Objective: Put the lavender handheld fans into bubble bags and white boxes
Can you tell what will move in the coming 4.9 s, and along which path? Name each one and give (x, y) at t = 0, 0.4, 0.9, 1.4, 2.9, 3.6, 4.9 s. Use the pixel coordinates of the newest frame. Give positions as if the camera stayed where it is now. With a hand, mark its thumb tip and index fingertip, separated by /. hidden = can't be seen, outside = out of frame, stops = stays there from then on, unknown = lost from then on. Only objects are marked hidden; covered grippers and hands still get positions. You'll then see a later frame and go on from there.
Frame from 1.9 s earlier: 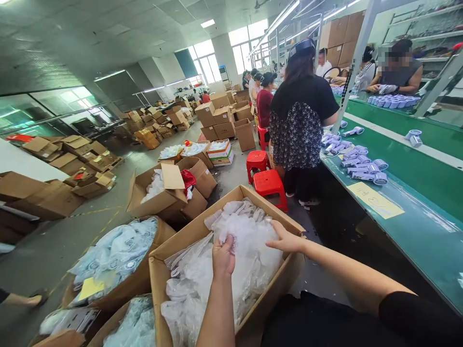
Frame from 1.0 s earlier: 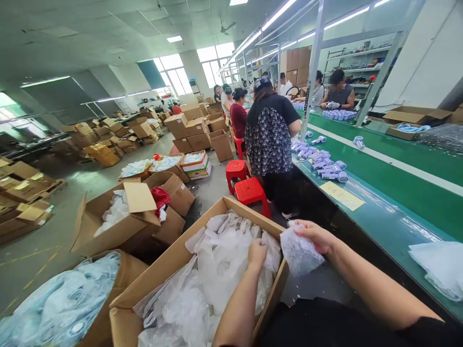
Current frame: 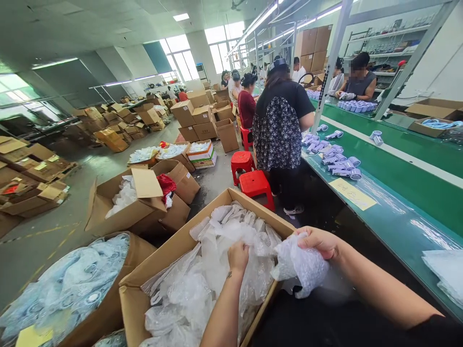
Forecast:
bunch of clear bubble bags: (300, 264) (282, 265) (286, 272) (330, 262) (312, 268) (296, 287) (325, 293)
left hand: (246, 244)/(246, 245) (267, 255)/(269, 257) (266, 247)/(268, 248) (310, 291)/(306, 287) (242, 246)/(241, 242) (256, 263)/(260, 253) (294, 261)/(291, 261)
right hand: (303, 247)/(294, 244) (288, 249)/(282, 244) (298, 247)/(294, 245) (350, 234)/(343, 228) (322, 242)/(317, 235) (290, 272)/(278, 281) (333, 276)/(330, 277)

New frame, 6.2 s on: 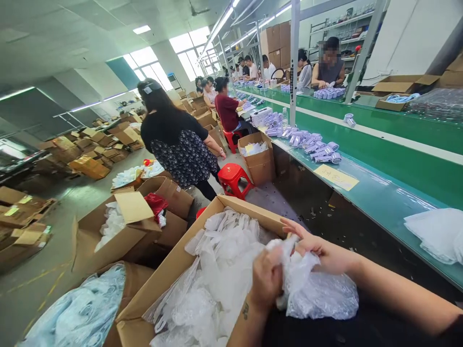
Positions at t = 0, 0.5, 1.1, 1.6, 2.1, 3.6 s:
bunch of clear bubble bags: (315, 287) (307, 269) (289, 275) (293, 262) (309, 264) (289, 280)
left hand: (276, 260)/(280, 249) (233, 246)/(229, 238) (231, 266)/(227, 268) (265, 287)/(264, 270) (257, 244)/(259, 245) (223, 256)/(220, 256)
right hand: (303, 276)/(300, 270) (312, 244)/(303, 234) (284, 254)/(271, 239) (293, 234)/(285, 223) (314, 241)/(304, 230) (275, 237)/(276, 232)

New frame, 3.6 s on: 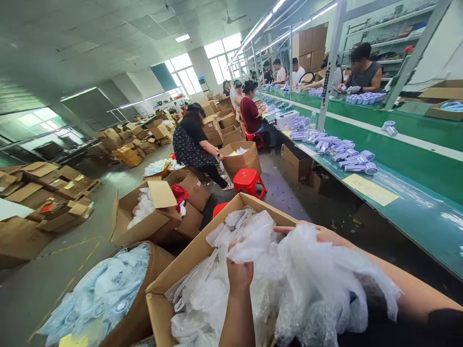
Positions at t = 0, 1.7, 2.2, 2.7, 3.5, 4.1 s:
bunch of clear bubble bags: (322, 287) (313, 291) (306, 252) (401, 259) outside outside
left hand: (250, 250)/(246, 249) (302, 260)/(302, 268) unknown
right hand: (307, 240)/(306, 235) (321, 270)/(312, 271) (309, 236)/(305, 229) (426, 219)/(409, 202) outside outside

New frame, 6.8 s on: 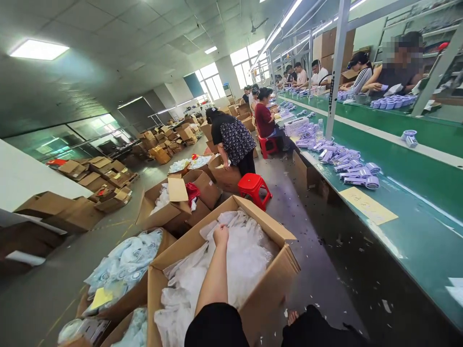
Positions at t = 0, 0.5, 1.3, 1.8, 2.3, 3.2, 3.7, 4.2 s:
bunch of clear bubble bags: hidden hidden (220, 267) (241, 284) (239, 293) (232, 317) (241, 303) (245, 273)
left hand: (229, 225)/(230, 223) (237, 254)/(234, 255) (199, 288)/(200, 285) (187, 280)/(187, 286) (180, 279)/(177, 278) (191, 326)/(193, 314) (217, 287)/(222, 287) unknown

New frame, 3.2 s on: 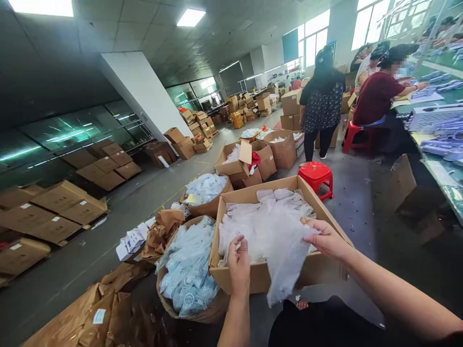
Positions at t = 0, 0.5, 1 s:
bunch of clear bubble bags: (288, 255) (292, 254) (302, 237)
left hand: (254, 241)/(253, 236) (273, 232)/(276, 235) unknown
right hand: (304, 236)/(303, 236) (295, 235)/(295, 236) (307, 223)/(307, 227)

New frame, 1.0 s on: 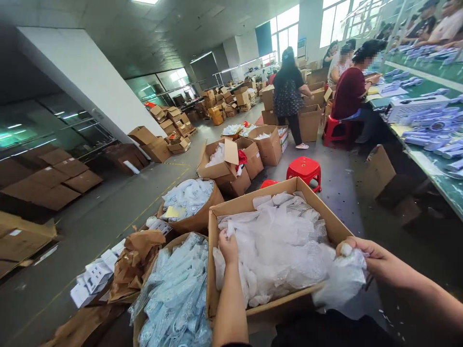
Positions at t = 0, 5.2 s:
bunch of clear bubble bags: (342, 279) outside
right hand: (347, 258)/(343, 259) (423, 297)/(399, 276)

